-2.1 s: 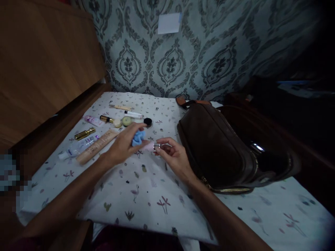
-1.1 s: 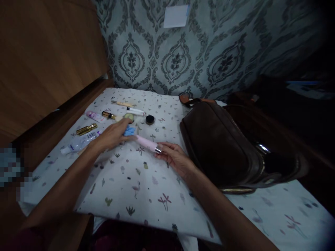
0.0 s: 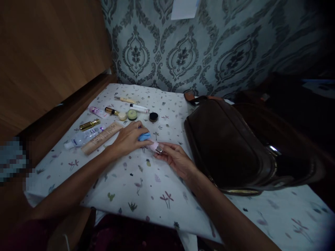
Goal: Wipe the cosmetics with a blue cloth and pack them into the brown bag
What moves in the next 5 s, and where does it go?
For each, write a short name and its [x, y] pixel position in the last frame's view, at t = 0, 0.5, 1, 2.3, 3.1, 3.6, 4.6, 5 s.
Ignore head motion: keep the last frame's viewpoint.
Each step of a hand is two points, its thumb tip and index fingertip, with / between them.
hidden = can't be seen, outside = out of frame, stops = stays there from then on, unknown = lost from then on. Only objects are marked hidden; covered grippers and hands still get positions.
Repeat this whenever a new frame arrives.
blue cloth: [144, 137] [142, 135] [142, 136] [139, 143] [148, 151] [218, 176] outside [265, 193]
pink tube with silver cap: [153, 146] [150, 145] [150, 146] [148, 148] [176, 147] [292, 170] outside outside
left hand: [150, 139]/[147, 137] [148, 140]/[144, 140] [147, 141]/[144, 139] [149, 150]/[144, 149] [164, 156]/[160, 150] [263, 186]/[230, 172] outside [246, 168]/[295, 175]
right hand: [158, 144]/[156, 145] [156, 146]/[154, 144] [155, 147]/[153, 145] [154, 154]/[150, 150] [200, 140]/[193, 135] [277, 191]/[250, 155] outside outside

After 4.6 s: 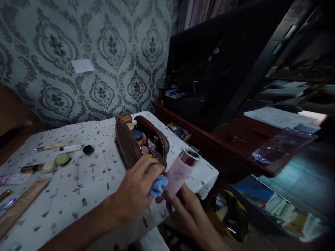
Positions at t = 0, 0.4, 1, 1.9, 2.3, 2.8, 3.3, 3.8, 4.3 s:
blue cloth: [158, 185] [132, 174] stops
pink tube with silver cap: [179, 174] [173, 158] [148, 138] [134, 133] stops
left hand: [157, 176]/[166, 170] [124, 164]/[141, 154] [132, 164]/[143, 154] [128, 164]/[142, 153] [124, 165]/[143, 153] [126, 164]/[142, 154] [129, 164]/[143, 154] [122, 166]/[143, 153] [123, 165]/[143, 153]
right hand: [169, 194]/[161, 192] [179, 168]/[171, 161] [147, 136]/[145, 132] [132, 128]/[128, 129] [131, 124]/[129, 128] [136, 129]/[134, 130] [132, 127]/[130, 130] [135, 127]/[133, 132] [135, 128]/[133, 132]

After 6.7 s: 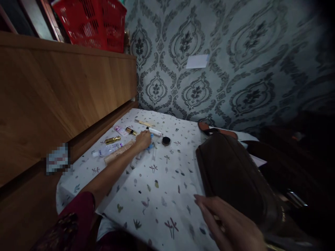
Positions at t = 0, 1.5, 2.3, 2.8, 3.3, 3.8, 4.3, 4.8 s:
blue cloth: [150, 144] [152, 163] [155, 170] [158, 175] [160, 176] [163, 176] [160, 176] [158, 175]
round green jar: hidden [162, 156] [167, 169] [172, 172] [170, 166] [174, 163] [171, 168] [173, 165]
left hand: [149, 138]/[151, 135] [164, 150]/[162, 151] [166, 152]/[164, 156] [175, 162]/[170, 162] unknown
right hand: [199, 206]/[190, 201] [162, 166]/[165, 155] [156, 175]/[163, 161] [157, 175]/[163, 160] [167, 174]/[167, 160] [166, 167]/[173, 159] [162, 173]/[166, 157] [163, 171]/[170, 160]

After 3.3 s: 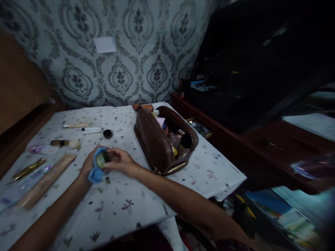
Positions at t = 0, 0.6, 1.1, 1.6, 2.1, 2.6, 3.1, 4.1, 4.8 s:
blue cloth: [102, 173] [105, 172] [103, 172] [101, 173] [106, 175] [96, 168] [125, 153] [146, 166] [143, 168]
round green jar: [103, 159] [109, 153] [108, 160] [111, 155] [115, 162] [111, 152] [141, 137] [170, 134] [167, 135]
right hand: [103, 169]/[106, 154] [106, 161]/[112, 149] [104, 169]/[103, 152] [105, 166]/[110, 151] [108, 172]/[107, 158] [104, 162]/[108, 144] [136, 144]/[134, 125] [168, 141]/[170, 133] [167, 137]/[166, 131]

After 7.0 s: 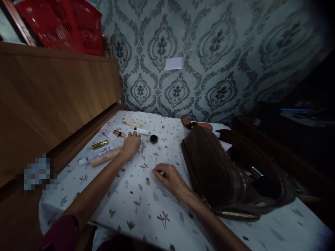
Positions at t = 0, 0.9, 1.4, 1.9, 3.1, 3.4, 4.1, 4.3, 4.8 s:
blue cloth: hidden hidden [157, 143] [144, 150] [144, 154] [156, 161] [154, 161] [153, 158] [152, 158]
small cream-colored jar: hidden [149, 153] [157, 146] stops
small jar with black lid: [154, 139] [154, 139] [152, 140] [149, 142] [157, 161] [163, 164] [161, 154] [159, 156] [160, 157]
left hand: [139, 139]/[139, 139] [153, 152]/[150, 151] [158, 138]/[159, 138] [149, 141]/[151, 139] [149, 153]/[149, 152] [160, 157]/[162, 155] [160, 151]/[160, 154] [162, 158]/[160, 155] [162, 161]/[156, 158]
right hand: [155, 172]/[152, 176] [156, 165]/[156, 169] [158, 165]/[157, 171] [158, 166]/[156, 168] [154, 165]/[157, 155] [154, 167]/[157, 160] [160, 158]/[163, 152] [157, 161]/[162, 154] [156, 162]/[161, 154]

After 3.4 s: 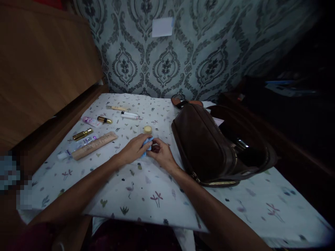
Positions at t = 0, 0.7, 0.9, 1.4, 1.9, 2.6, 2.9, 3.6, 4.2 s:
blue cloth: [147, 145] [145, 145] [143, 143] [142, 143] [142, 142] [145, 142] [151, 141] [148, 148] [188, 143]
small jar with black lid: [154, 147] [152, 136] [150, 139] [151, 140] [150, 139] [156, 138] [161, 140] [160, 136] [221, 130]
left hand: [151, 141]/[153, 139] [150, 134]/[150, 137] [153, 141]/[150, 138] [153, 144]/[147, 142] [150, 142]/[145, 141] [151, 140]/[148, 140] [152, 145]/[157, 138] [156, 136]/[149, 147] [198, 119]/[193, 124]
right hand: [145, 151]/[148, 144] [150, 142]/[153, 135] [148, 145]/[153, 137] [147, 147]/[152, 137] [152, 139]/[150, 135] [150, 143]/[156, 134] [150, 143]/[155, 133] [151, 142]/[156, 130] [200, 136]/[209, 115]

